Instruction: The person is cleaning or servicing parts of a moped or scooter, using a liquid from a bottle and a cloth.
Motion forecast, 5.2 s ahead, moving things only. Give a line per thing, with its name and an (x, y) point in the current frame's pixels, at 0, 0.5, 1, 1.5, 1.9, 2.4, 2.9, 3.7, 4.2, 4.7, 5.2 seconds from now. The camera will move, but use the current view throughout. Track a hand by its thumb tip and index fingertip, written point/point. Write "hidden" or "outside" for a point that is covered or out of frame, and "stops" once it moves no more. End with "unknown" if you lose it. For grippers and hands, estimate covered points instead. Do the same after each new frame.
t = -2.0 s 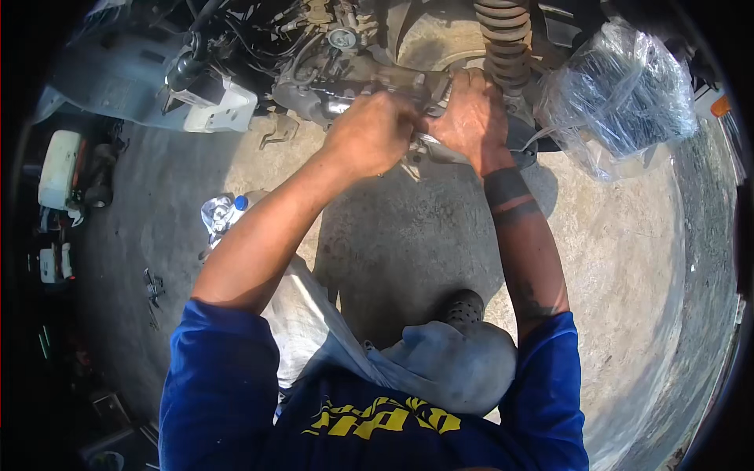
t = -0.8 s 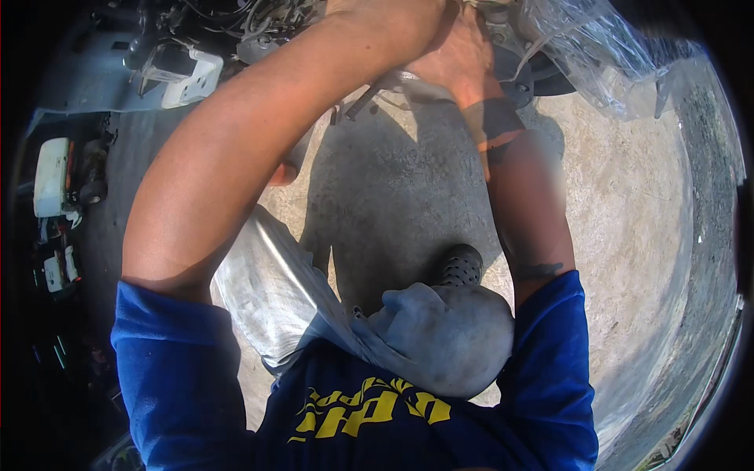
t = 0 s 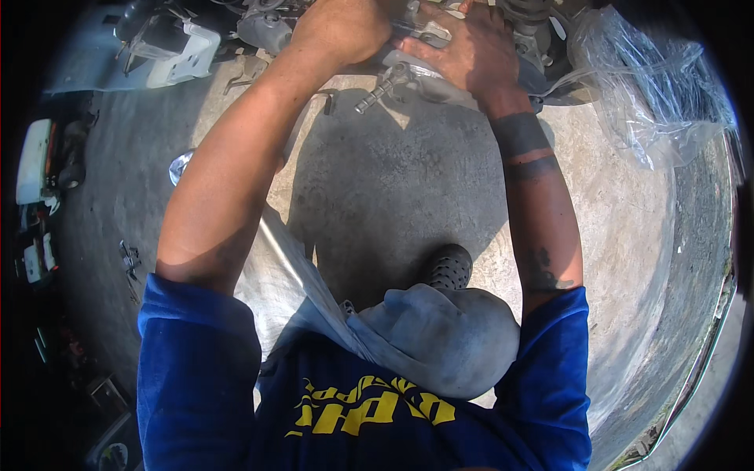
small dark cleaning brush: (404, 29) (369, 19) (348, 7) (353, 13) (345, 9) (333, 4) outside outside outside outside (265, 216)
left hand: (366, 15)/(373, 9) (315, 27)/(321, 5) (286, 2)/outside outside outside (307, 20)/(313, 8) (302, 9)/(307, 3) outside (365, 7)/(359, 2) (335, 7)/(338, 1) (259, 226)/(258, 212)

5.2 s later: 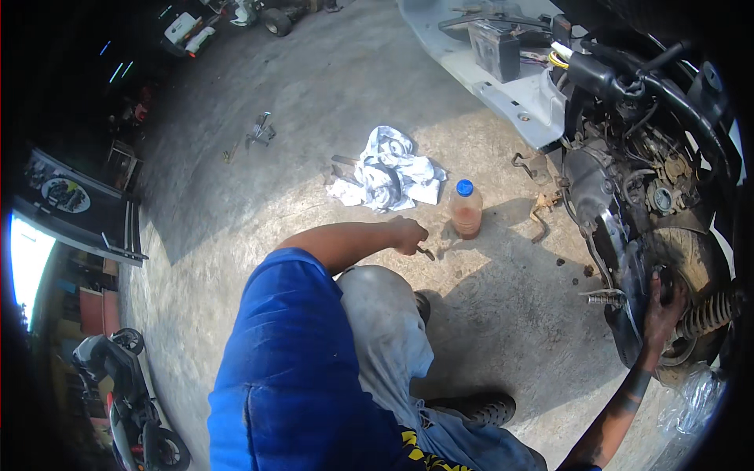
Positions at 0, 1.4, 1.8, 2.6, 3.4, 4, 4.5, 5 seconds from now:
clear plastic bottle of orange liquid with blue cap: (467, 211) (618, 169) (633, 205) (651, 278) (649, 312) (452, 198) (456, 176) (456, 176)
left hand: (412, 252)/(419, 240) (586, 151)/(620, 130) (612, 186)/(654, 175) (641, 266)/(683, 246) (584, 265)/(593, 178) (420, 199)/(410, 168) (415, 247)/(428, 226) (410, 246)/(414, 243)
right hand: (658, 278)/(675, 268) (622, 262)/(658, 239) (622, 266)/(658, 242) (634, 290)/(677, 267) (637, 295)/(664, 286) (631, 298)/(663, 279) (628, 294)/(665, 274) (630, 269)/(657, 255)

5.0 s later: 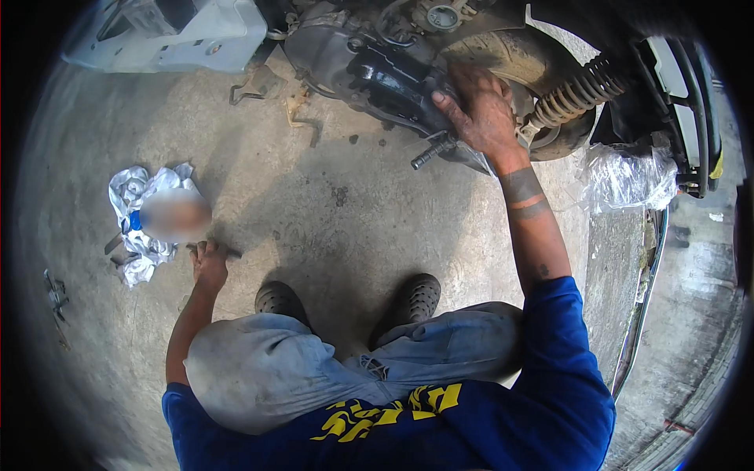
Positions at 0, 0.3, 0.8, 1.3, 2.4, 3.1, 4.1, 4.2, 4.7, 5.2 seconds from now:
small dark cleaning brush: (219, 250) (242, 216) (315, 47) (357, 12) (393, 13) hidden (396, 66) (408, 69) (403, 58) (432, 81)
left hand: (221, 257)/(221, 251) (240, 229)/(237, 222) (290, 93)/(293, 65) (335, 37)/(333, 30) (379, 49)/(373, 49) (384, 61)/(379, 55) (407, 76)/(401, 67) (419, 71)/(409, 64) (421, 63)/(402, 57) (439, 71)/(419, 77)
right hand: (431, 103)/(452, 70) (453, 122)/(463, 86) (442, 122)/(458, 80) (430, 118)/(451, 79) (439, 116)/(461, 86) (438, 110)/(461, 88) (441, 111)/(464, 86) (444, 111)/(467, 86) (448, 112)/(466, 90) (448, 106)/(462, 89)

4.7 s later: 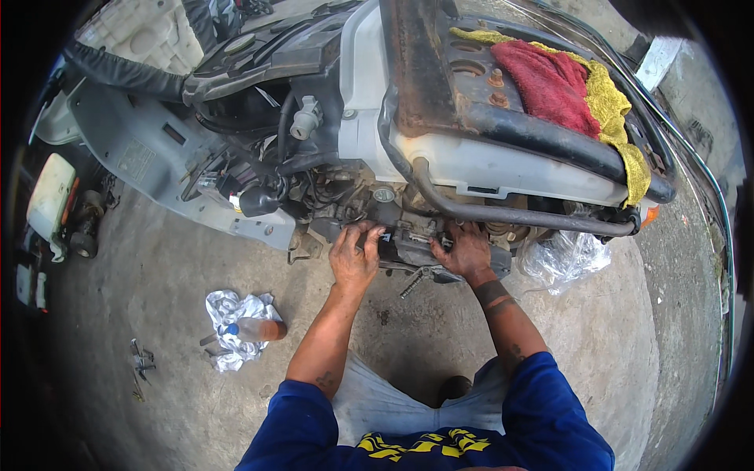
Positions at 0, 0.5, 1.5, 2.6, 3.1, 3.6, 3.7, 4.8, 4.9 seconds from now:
small dark cleaning brush: (363, 235) (380, 247) (395, 249) (373, 213) (371, 208) (369, 204) (365, 198) (365, 201) (385, 199)
left hand: (381, 230)/(371, 227) (393, 231)/(382, 240) (409, 244)/(404, 251) (385, 216)/(385, 220) (386, 210)/(387, 214) (384, 206)/(386, 210) (378, 201)/(380, 205) (379, 208)/(381, 199) (393, 207)/(396, 195)
right hand: (432, 244)/(447, 218) (430, 240)/(445, 218) (431, 239)/(447, 220) (419, 254)/(442, 216) (424, 249)/(445, 219) stops

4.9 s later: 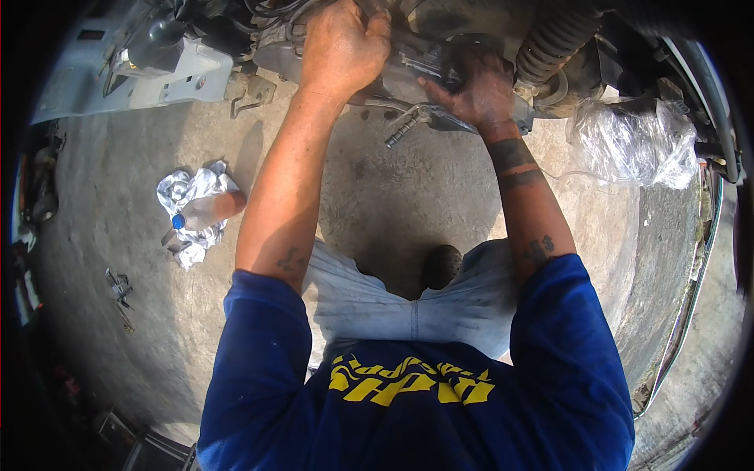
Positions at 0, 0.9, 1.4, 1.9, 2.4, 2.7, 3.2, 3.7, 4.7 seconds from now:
small dark cleaning brush: (365, 9) (348, 19) (340, 29) (398, 110) (417, 88) (427, 76) (437, 46) (430, 39) (433, 33)
left hand: (377, 20)/(384, 4) (387, 44)/(390, 43) (373, 36)/(378, 42) (425, 99)/(414, 102) (421, 94)/(416, 78) (422, 96)/(415, 82) (418, 73)/(420, 63) (415, 53)/(412, 53) (413, 53)/(419, 53)
right hand: (420, 86)/(451, 52) (424, 88)/(462, 35) (426, 85)/(472, 25) (427, 75)/(467, 29) (422, 85)/(465, 29) (453, 99)/(482, 63) (441, 117)/(454, 88) (436, 118)/(446, 100) (442, 112)/(474, 81)

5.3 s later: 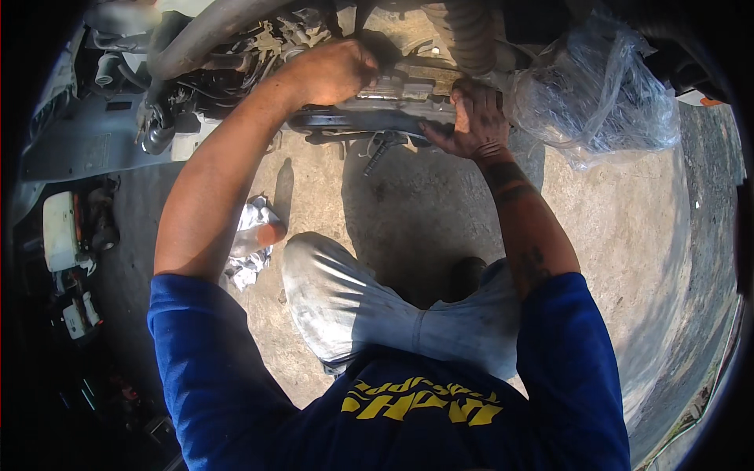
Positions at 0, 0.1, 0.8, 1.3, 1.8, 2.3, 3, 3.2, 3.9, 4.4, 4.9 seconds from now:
small dark cleaning brush: (377, 54) (378, 54) (387, 57) (430, 69) (442, 69) (424, 72) (387, 63) (396, 44) (441, 64) (444, 66) (450, 66)
left hand: (382, 83)/(382, 84) (402, 86)/(403, 83) (374, 81)/(379, 78) (390, 86)/(391, 81) (405, 81)/(398, 80) (387, 89)/(393, 83) (368, 79)/(370, 75) (381, 62)/(387, 56) (405, 69)/(420, 62) (413, 65)/(422, 63) (418, 66)/(435, 61)

